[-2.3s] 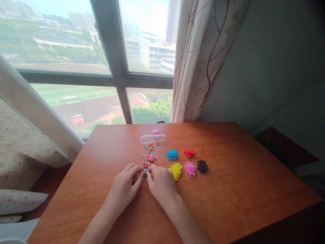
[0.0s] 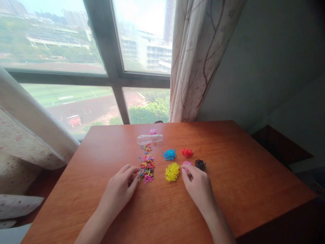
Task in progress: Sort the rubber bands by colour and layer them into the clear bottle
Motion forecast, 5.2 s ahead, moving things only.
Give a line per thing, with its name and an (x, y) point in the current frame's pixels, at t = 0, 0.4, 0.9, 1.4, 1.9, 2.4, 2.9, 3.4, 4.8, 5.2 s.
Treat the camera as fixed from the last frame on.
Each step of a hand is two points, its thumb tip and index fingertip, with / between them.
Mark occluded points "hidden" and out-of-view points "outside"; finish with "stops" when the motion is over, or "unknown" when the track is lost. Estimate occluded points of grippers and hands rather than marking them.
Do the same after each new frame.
red rubber band: hidden hidden (144, 163) (145, 170) (170, 159) (190, 149) hidden hidden hidden hidden
pink rubber band: hidden hidden hidden hidden hidden hidden hidden (148, 179) (191, 170) (187, 171)
left hand: (139, 175)/(141, 175) (142, 169)/(141, 171) (143, 166)/(142, 168) (142, 172)/(138, 177) (164, 160)/(165, 163) (188, 149)/(187, 151) (167, 154)/(166, 158) (139, 174)/(140, 176) (141, 176)/(143, 178) (141, 177)/(143, 178)
right hand: (185, 170)/(180, 169) (161, 188)/(155, 192) (161, 189)/(156, 193) (160, 189)/(155, 192) (161, 189)/(155, 192) (161, 189)/(158, 194) (160, 189)/(155, 190) (154, 184)/(151, 184) (194, 172)/(192, 174) (188, 175)/(186, 176)

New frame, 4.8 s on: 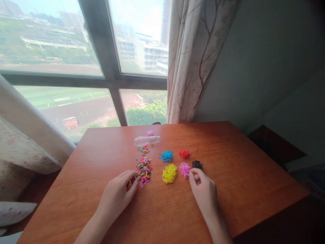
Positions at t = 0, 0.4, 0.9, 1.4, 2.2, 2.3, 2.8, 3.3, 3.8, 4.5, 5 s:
black rubber band: hidden hidden hidden (141, 175) (150, 173) (159, 170) (200, 164) hidden hidden hidden hidden
left hand: (138, 179)/(140, 181) (138, 180)/(140, 180) (137, 179)/(138, 177) (139, 177)/(140, 177) (147, 174)/(150, 176) (156, 171)/(158, 174) (199, 163)/(198, 161) (180, 156)/(180, 154) (126, 172)/(127, 173) (137, 178)/(140, 183) (133, 176)/(135, 179)
right hand: (191, 173)/(190, 175) (185, 176)/(183, 178) (158, 191)/(154, 196) (157, 193)/(154, 198) (158, 194)/(154, 198) (158, 194)/(154, 198) (160, 197)/(153, 198) (157, 193)/(155, 199) (155, 190)/(152, 185) (154, 179)/(152, 177) (151, 179)/(150, 179)

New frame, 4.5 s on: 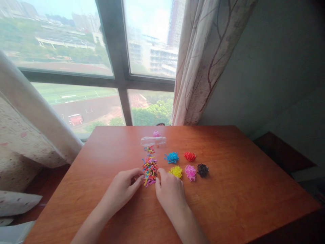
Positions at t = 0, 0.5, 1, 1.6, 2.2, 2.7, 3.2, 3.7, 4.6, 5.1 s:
red rubber band: hidden (154, 174) (171, 168) (194, 155) hidden hidden hidden hidden hidden hidden
pink rubber band: hidden hidden hidden hidden hidden (152, 182) (152, 182) (148, 181) (196, 176) (194, 176)
left hand: (143, 177)/(146, 182) (139, 174)/(141, 178) (140, 175)/(142, 176) (138, 175)/(142, 176) (139, 175)/(143, 175) (143, 183)/(146, 185) (143, 184)/(145, 187) (139, 181)/(141, 183) (143, 185)/(146, 188) (137, 184)/(139, 187)
right hand: (160, 179)/(157, 177) (157, 179)/(155, 178) (174, 170)/(172, 170) (197, 155)/(197, 156) (190, 162)/(188, 164) (159, 189)/(155, 191) (158, 189)/(154, 190) (152, 187)/(148, 189) (200, 180)/(199, 182) (198, 179)/(196, 182)

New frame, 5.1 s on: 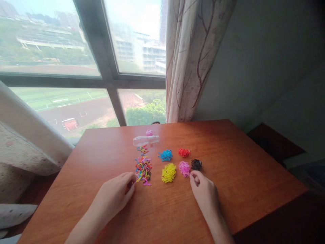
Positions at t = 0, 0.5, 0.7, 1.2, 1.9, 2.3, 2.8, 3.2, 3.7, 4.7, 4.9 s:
yellow rubber band: (138, 179) (149, 179) (160, 178) (166, 168) hidden hidden hidden hidden hidden hidden hidden
pink rubber band: hidden hidden hidden hidden (148, 184) (148, 184) (150, 190) (169, 182) (190, 175) (188, 174) hidden
left hand: (130, 185)/(132, 188) (140, 184)/(144, 187) (151, 180)/(153, 185) (161, 170)/(163, 174) (136, 184)/(139, 184) (137, 186)/(140, 188) stops
right hand: (192, 175)/(190, 178) (185, 183)/(181, 184) (177, 190)/(172, 191) (177, 192)/(170, 193) (163, 193)/(159, 196) (152, 189)/(149, 188) (158, 191)/(154, 194) (174, 184)/(172, 189) (195, 175)/(193, 177) (191, 177)/(189, 178) (180, 184)/(176, 186)

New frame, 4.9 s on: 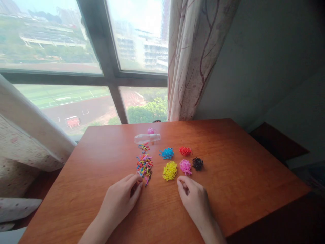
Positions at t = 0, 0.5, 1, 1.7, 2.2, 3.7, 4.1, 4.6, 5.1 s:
black rubber band: (146, 185) (145, 184) (144, 183) (144, 180) (151, 188) (204, 165) hidden hidden hidden
pink rubber band: hidden hidden hidden hidden hidden (148, 178) (156, 181) (185, 166) (188, 173)
left hand: (140, 185)/(142, 186) (144, 186)/(145, 186) (143, 184)/(145, 186) (142, 183)/(144, 185) (145, 188)/(148, 191) (143, 181)/(143, 184) (149, 184)/(151, 187) (182, 170)/(181, 172) (182, 171)/(181, 173)
right hand: (181, 182)/(177, 184) (169, 190)/(165, 195) (168, 190)/(165, 196) (162, 191)/(159, 195) (157, 191)/(154, 193) (207, 170)/(206, 170) (207, 173)/(205, 172) (199, 178)/(195, 177) (193, 175)/(190, 172)

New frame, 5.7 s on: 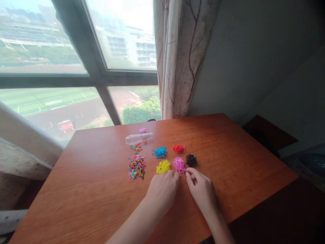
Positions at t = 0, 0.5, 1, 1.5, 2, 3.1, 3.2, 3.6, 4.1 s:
yellow rubber band: hidden hidden (149, 169) (146, 168) (154, 165) (157, 163) stops
black rubber band: hidden hidden hidden hidden hidden (152, 172) (159, 170) (195, 162) (195, 160)
left hand: (170, 184)/(176, 182) (159, 178)/(162, 179) (127, 176)/(128, 177) (127, 178)/(129, 179) stops
right hand: (189, 174)/(185, 172) (189, 174)/(185, 173) (167, 186)/(161, 187) (150, 172)/(148, 174) (158, 170)/(156, 172) (157, 175)/(154, 177) (164, 172)/(161, 174) (198, 163)/(197, 164) (198, 164)/(197, 163)

